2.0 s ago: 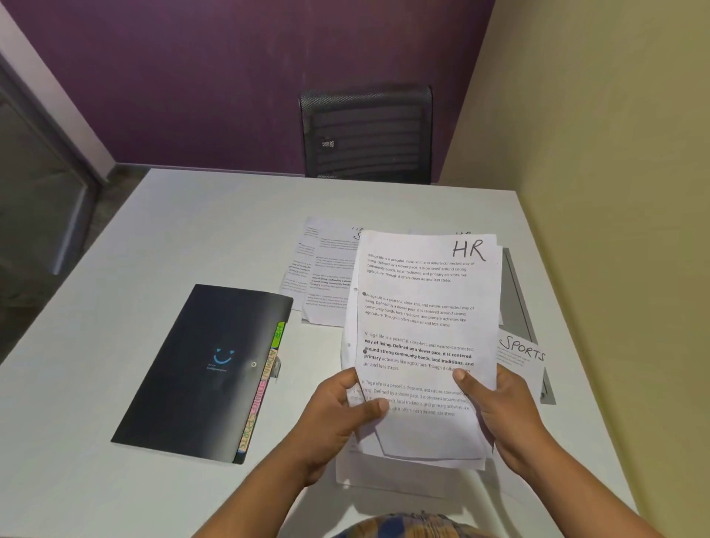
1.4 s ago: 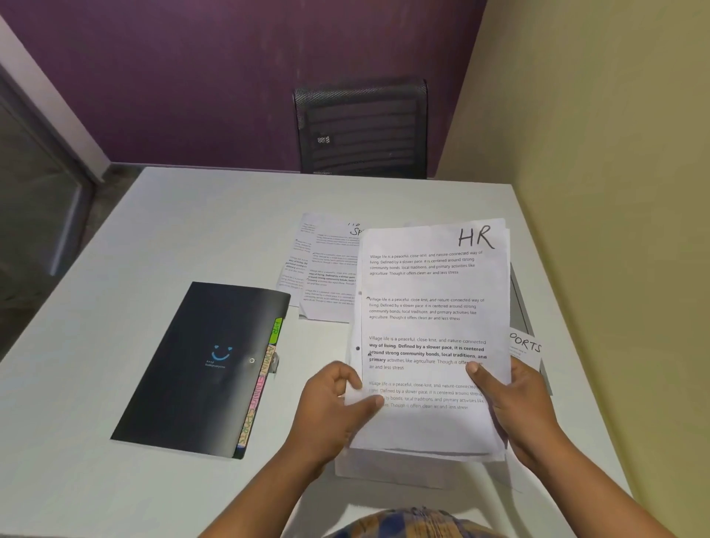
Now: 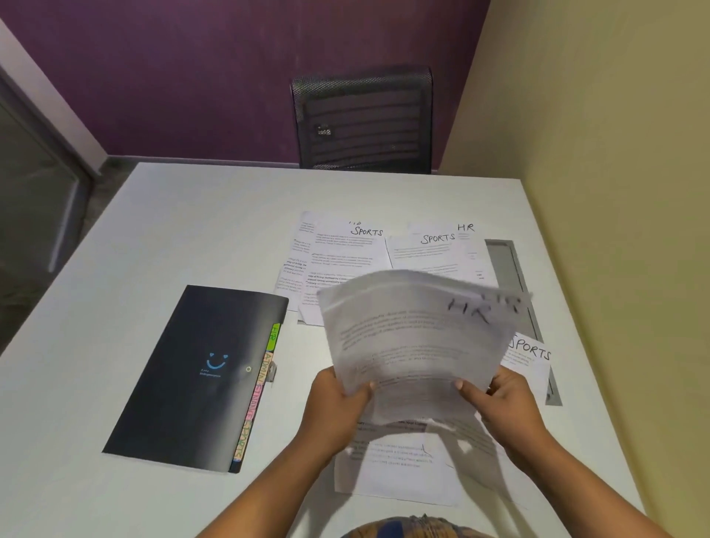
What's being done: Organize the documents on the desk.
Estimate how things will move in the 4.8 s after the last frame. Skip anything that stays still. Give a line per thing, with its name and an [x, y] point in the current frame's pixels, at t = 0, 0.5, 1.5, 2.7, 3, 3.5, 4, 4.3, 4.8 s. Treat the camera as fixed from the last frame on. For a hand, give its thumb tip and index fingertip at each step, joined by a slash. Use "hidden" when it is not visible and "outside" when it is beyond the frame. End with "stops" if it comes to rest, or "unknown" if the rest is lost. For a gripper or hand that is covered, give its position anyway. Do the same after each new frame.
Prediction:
stack of papers marked HR: [419, 349] [414, 331] [388, 290] [388, 294] [378, 285] [373, 264] [437, 293] [439, 292] [442, 297]
sheet marked HR: [468, 257] [468, 257] [465, 259] [473, 253] [443, 274] [443, 263] [445, 272] [440, 269] [439, 274]
left hand: [372, 379]/[372, 363] [370, 341]/[375, 338] [355, 307]/[358, 298] [361, 314]/[363, 305] [376, 316]/[379, 304] [371, 276]/[377, 285] [347, 285]/[350, 285] [305, 271]/[278, 274] [298, 251]/[296, 262]
right hand: [455, 381]/[454, 375] [451, 359]/[443, 355] [476, 289]/[488, 291] [514, 304]/[507, 307] [474, 315]/[470, 315] [456, 309]/[454, 300] [467, 298]/[465, 297] [472, 291]/[462, 295] [472, 301]/[465, 300]

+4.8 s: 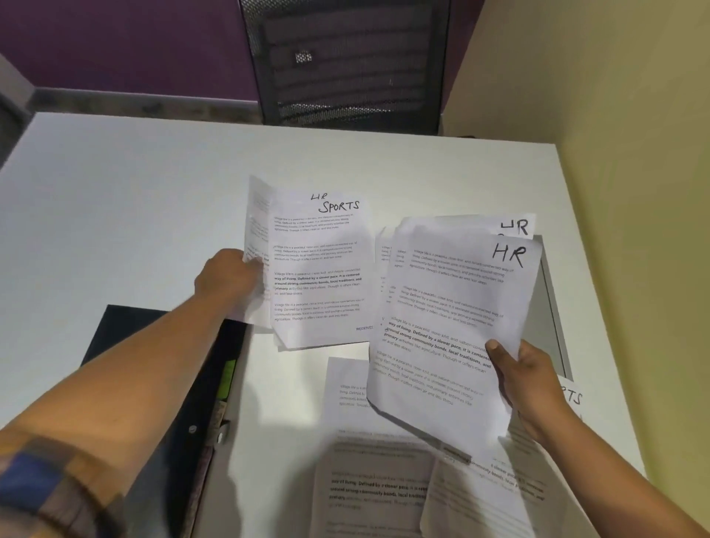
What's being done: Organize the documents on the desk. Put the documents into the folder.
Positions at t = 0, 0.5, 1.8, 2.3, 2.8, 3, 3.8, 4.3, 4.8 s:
stack of papers marked HR: [449, 331] [463, 344] [475, 501] [468, 501] [466, 463] [447, 485] [483, 514] [411, 513] [353, 524]
sheet marked HR: [454, 335] [466, 350] hidden hidden hidden hidden hidden hidden hidden
sheet marked HR: [260, 253] [212, 219] outside outside outside outside hidden hidden hidden
left hand: [256, 259]/[253, 273] [157, 227]/[169, 238] outside/[357, 535] outside [360, 532]/[366, 508] [365, 509]/[366, 489] [367, 525]/[378, 498] outside outside
right hand: [491, 343]/[480, 336] [513, 355]/[500, 352] outside [539, 535]/[527, 513] [511, 534]/[513, 504] [497, 519]/[510, 489] [562, 478]/[552, 454] [489, 525]/[476, 524] outside

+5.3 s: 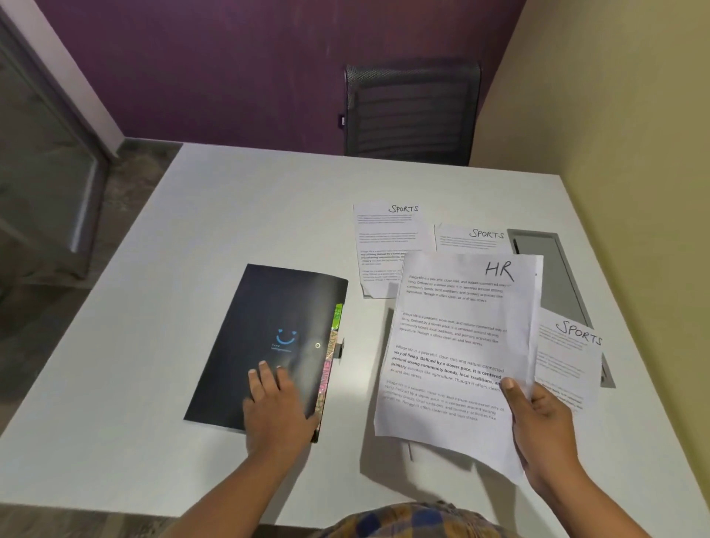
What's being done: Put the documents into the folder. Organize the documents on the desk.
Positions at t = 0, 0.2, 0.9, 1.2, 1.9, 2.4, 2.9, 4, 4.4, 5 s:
stack of papers marked HR: [461, 357] [455, 361] [430, 350] [398, 317] [372, 297] [338, 323] [337, 332] [346, 327] hidden hidden
black smiley-face folder: [271, 348] [271, 348] [268, 338] [276, 341] [287, 342] [287, 340] [305, 342] [318, 340] [311, 350] [306, 353]
left hand: [324, 407]/[281, 367] [320, 408]/[278, 364] [300, 388]/[284, 366] [289, 377]/[286, 379] [315, 368]/[305, 373] [310, 372]/[308, 364] [339, 385]/[319, 359] [329, 360]/[331, 361] [358, 382]/[350, 386] [391, 438]/[361, 387]
right hand: [503, 383]/[494, 383] [497, 385]/[487, 387] [480, 369]/[470, 372] [447, 332]/[435, 330] [415, 298]/[418, 327] [368, 318]/[367, 332] [345, 338]/[351, 324] [341, 373]/[350, 355] [428, 406]/[432, 401] [539, 440]/[557, 417]

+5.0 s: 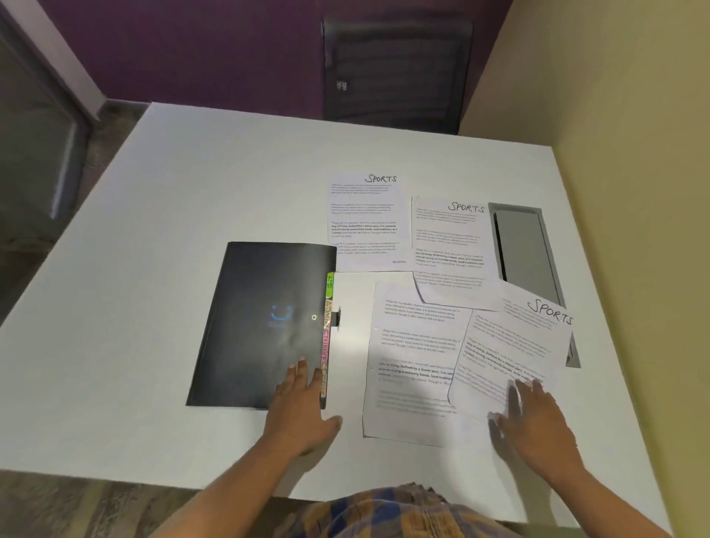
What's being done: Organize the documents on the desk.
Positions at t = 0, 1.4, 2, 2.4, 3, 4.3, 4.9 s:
sheet marked SPORTS in large letters: [510, 355] [552, 388] [616, 355] [455, 343] [489, 362] [524, 306] [444, 261]
sheet marked SPORTS in bold letters: [413, 361] [425, 360] [372, 323] [378, 307] [480, 239] [439, 270] hidden
left hand: [344, 411]/[319, 360] [365, 396]/[374, 397] [317, 377]/[320, 371] [357, 369]/[362, 364] [422, 365]/[432, 350] [439, 313]/[448, 324] [379, 288]/[395, 297]
right hand: [494, 417]/[517, 395] [587, 417]/[586, 417] [670, 397]/[652, 407] [495, 368]/[487, 360] [517, 381]/[514, 363] [564, 290]/[555, 288] [496, 272]/[499, 284]

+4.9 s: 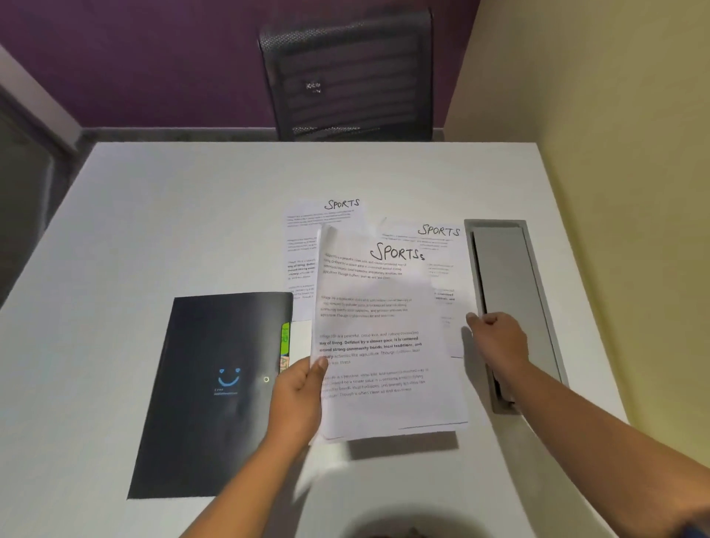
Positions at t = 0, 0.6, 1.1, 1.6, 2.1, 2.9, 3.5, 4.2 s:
sheet marked SPORTS in large letters: [386, 333] [348, 317] [329, 331] [326, 323] hidden hidden hidden hidden
sheet marked SPORTS: [438, 283] [449, 270] [393, 318] [387, 298] [409, 280] [414, 278] [428, 269] [440, 257]
sheet marked SPORTS: [308, 253] [308, 253] [308, 253] [308, 253] [308, 253] [308, 253] [308, 253] [328, 254]
left hand: [322, 359]/[338, 372] [296, 340]/[311, 340] [326, 348]/[340, 346] [330, 334]/[349, 328] [361, 370]/[356, 352] [346, 366]/[359, 347] [365, 351]/[369, 333] [309, 269]/[279, 274]
right hand: [469, 313]/[476, 324] [490, 302]/[488, 305] [451, 344]/[449, 343] [435, 335]/[448, 312] [446, 320]/[442, 309] [450, 319]/[446, 307] [463, 315]/[455, 301] [472, 297]/[466, 292]

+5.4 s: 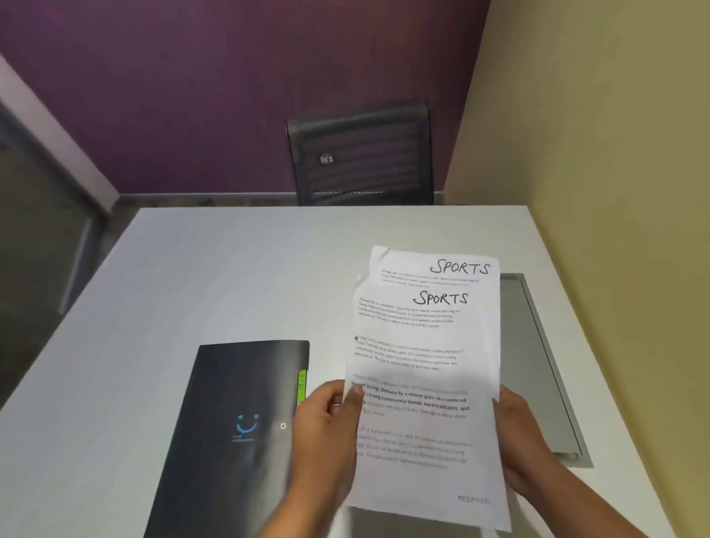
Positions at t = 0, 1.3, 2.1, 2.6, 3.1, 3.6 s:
sheet marked SPORTS in bold letters: hidden [436, 299] [438, 416] [411, 395] [398, 372] [383, 338]
sheet marked SPORTS: [435, 272] [443, 333] hidden hidden hidden hidden
sheet marked SPORTS: [424, 402] outside outside outside [423, 496] [404, 429]
left hand: [366, 383]/[368, 395] [371, 428]/[382, 419] [392, 427]/[404, 426] [384, 403]/[389, 404] [374, 422]/[366, 402] [379, 405]/[381, 401]
right hand: [458, 393]/[456, 408] [466, 436]/[467, 420] [480, 435]/[481, 424] [466, 488]/[493, 465] [452, 470]/[477, 445] [447, 411]/[467, 382]

